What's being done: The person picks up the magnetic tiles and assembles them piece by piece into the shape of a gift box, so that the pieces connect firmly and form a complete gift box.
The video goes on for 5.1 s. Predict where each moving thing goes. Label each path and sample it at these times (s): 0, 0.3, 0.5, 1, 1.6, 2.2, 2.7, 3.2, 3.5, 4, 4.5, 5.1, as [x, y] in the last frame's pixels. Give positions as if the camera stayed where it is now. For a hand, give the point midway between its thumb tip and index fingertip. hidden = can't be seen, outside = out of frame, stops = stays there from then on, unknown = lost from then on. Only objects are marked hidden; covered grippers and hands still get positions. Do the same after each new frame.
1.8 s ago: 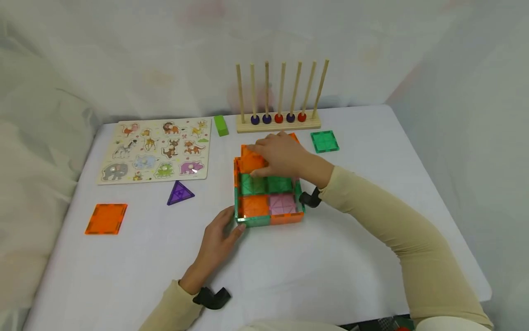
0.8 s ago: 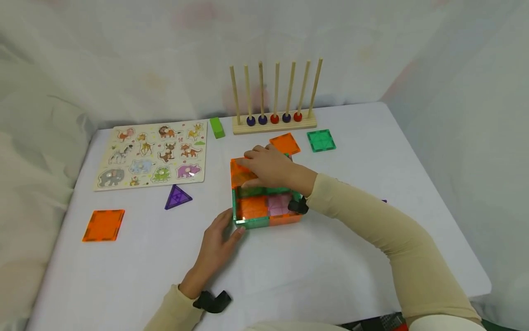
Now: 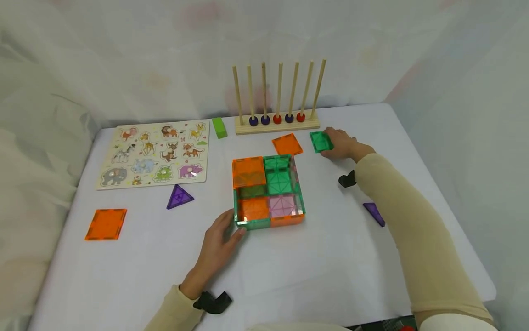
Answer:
green square magnetic tile: [323, 141] [323, 144] [329, 149] [284, 159] [280, 165] stops
right hand: [318, 141] [319, 146] [323, 149] [281, 162] [275, 166] [276, 169] [274, 169] [263, 169] [261, 168] [262, 170] [282, 142] [287, 155]

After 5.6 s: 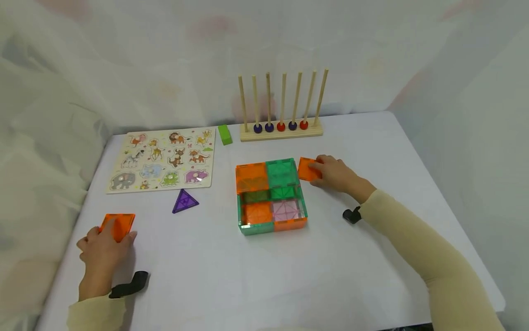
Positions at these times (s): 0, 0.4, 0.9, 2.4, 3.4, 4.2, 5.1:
orange square magnetic tile: [312, 170] [321, 185] [324, 212] [323, 220] [305, 196] [287, 202] [287, 201]
orange square magnetic tile: [117, 228] [130, 232] [207, 213] [256, 207] stops
left hand: [117, 226] [121, 233] [199, 221] [249, 213] [240, 217] stops
right hand: [305, 175] [317, 191] [319, 219] [318, 227] [304, 203] [284, 210] [372, 222]

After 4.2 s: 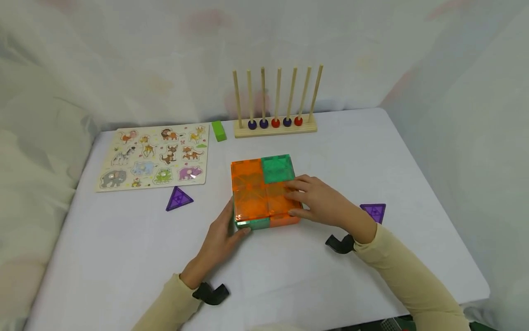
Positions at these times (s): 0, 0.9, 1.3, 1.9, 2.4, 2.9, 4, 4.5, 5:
purple triangular magnetic tile: [375, 211] [374, 216] [380, 221] [373, 233] [349, 217] [319, 179] [281, 178] stops
right hand: [281, 206] [366, 217] [375, 224] [369, 234] [343, 221] [308, 180] [273, 175] [303, 183] [288, 214]

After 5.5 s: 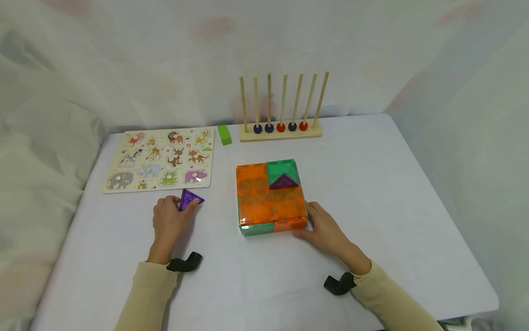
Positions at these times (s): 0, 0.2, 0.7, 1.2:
purple triangular magnetic tile: [189, 200] [189, 198] [194, 220] hidden
left hand: [179, 202] [180, 202] [185, 221] unknown

